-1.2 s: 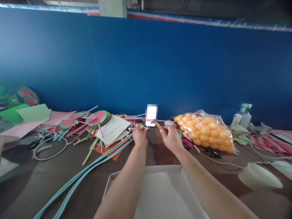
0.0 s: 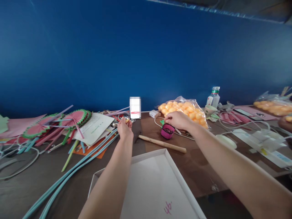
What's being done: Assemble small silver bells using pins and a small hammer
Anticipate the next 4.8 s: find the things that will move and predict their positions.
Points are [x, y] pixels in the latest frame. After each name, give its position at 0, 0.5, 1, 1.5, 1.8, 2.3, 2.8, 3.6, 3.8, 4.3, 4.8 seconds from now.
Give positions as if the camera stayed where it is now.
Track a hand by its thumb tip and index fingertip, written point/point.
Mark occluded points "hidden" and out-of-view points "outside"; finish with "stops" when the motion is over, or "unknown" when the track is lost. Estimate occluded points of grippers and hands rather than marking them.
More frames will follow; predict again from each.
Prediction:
small silver bell: [127, 120] [127, 121] [128, 120] [129, 121] [129, 120] [129, 117] [135, 118] [137, 119] stops
left hand: [123, 117]/[125, 118] [124, 117]/[125, 118] [125, 117]/[126, 118] [125, 117]/[126, 118] [125, 117]/[126, 118] [125, 116]/[128, 116] [133, 115]/[134, 115] [133, 115]/[137, 117] [134, 115]/[137, 117] stops
right hand: [166, 121]/[164, 122] [170, 131]/[168, 132] [170, 131]/[169, 132] [170, 130]/[168, 132] [166, 119]/[166, 122] [135, 119]/[136, 120] [138, 120]/[139, 120] [141, 118]/[140, 117] stops

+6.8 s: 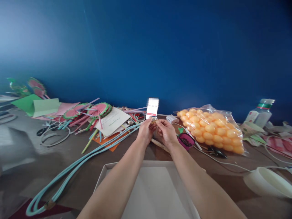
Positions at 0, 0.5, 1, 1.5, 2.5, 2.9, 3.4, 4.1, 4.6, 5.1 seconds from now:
small silver bell: [154, 120] [154, 120] [154, 120] [154, 120] [146, 118] [145, 118] [146, 118] [147, 121] stops
small wooden-handled hammer: [170, 151] [170, 151] [170, 151] [170, 151] [170, 151] [172, 152] [170, 141] [169, 134] stops
left hand: [152, 116]/[154, 119] [151, 116]/[154, 119] [152, 116]/[154, 119] [153, 116]/[154, 120] [143, 115]/[147, 117] [141, 114]/[145, 116] [144, 114]/[145, 115] [143, 116]/[147, 119] stops
right hand: [157, 121]/[157, 122] [157, 121]/[158, 122] [157, 121]/[158, 122] [157, 121]/[158, 122] [152, 133]/[153, 132] [154, 141]/[155, 139] [158, 132]/[158, 131] [157, 126]/[155, 121] stops

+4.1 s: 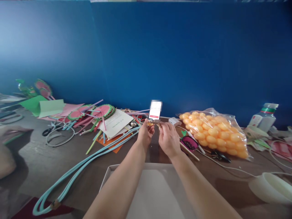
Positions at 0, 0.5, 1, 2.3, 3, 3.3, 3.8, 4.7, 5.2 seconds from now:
left hand: [147, 119]/[150, 121] [147, 119]/[152, 122] [147, 119]/[152, 122] [148, 118]/[152, 122] [148, 119]/[152, 122] [148, 119]/[152, 122] [147, 118]/[152, 121] [143, 114]/[150, 118] [143, 113]/[153, 116]
right hand: [161, 128]/[159, 123] [161, 128]/[159, 123] [161, 128]/[159, 123] [160, 128]/[158, 123] [160, 128]/[158, 123] [161, 128]/[159, 123] [162, 127]/[160, 122] [166, 126]/[164, 120] [165, 126]/[164, 120]

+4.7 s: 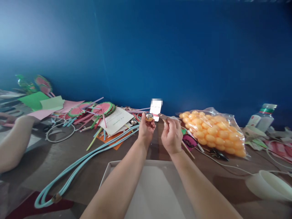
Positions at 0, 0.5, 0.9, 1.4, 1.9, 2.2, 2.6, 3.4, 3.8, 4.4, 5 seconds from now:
right hand: [166, 124]/[165, 118] [166, 124]/[165, 118] [165, 124]/[164, 118] [166, 125]/[165, 119] [161, 127]/[159, 120] stops

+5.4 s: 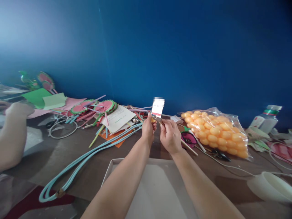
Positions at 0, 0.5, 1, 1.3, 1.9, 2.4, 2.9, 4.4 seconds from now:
small silver bell: [153, 119] [153, 119] [152, 119] [152, 119] [150, 119] [147, 120] [149, 121] [165, 121]
small wooden-handled hammer: [176, 134] [175, 135] [176, 134] [176, 134] [176, 135] [182, 145] [180, 150] [179, 150]
left hand: [149, 112]/[154, 118] [149, 112]/[154, 118] [149, 112]/[153, 118] [149, 112]/[153, 118] [146, 113]/[150, 118] [142, 115]/[146, 119] [144, 114]/[148, 119] [162, 115]/[166, 119]
right hand: [164, 125]/[161, 119] [164, 125]/[161, 120] [165, 125]/[163, 120] [164, 125]/[162, 120] [163, 125]/[161, 120] [161, 134]/[159, 132] [161, 139]/[159, 137] [164, 123]/[167, 118]

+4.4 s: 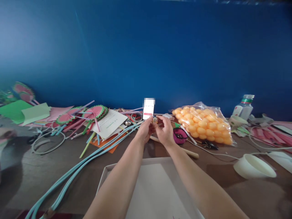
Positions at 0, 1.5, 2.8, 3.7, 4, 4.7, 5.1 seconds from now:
small silver bell: [155, 120] [149, 122] stops
left hand: [152, 115]/[157, 118] [147, 115]/[150, 120] [148, 116]/[149, 121] [148, 117]/[149, 121] [148, 117]/[150, 121] stops
right hand: [155, 122]/[156, 116] [181, 134]/[180, 135] [155, 122]/[154, 123] [152, 123]/[153, 125] [154, 121]/[155, 124] [157, 119]/[157, 122] [155, 122]/[155, 122]

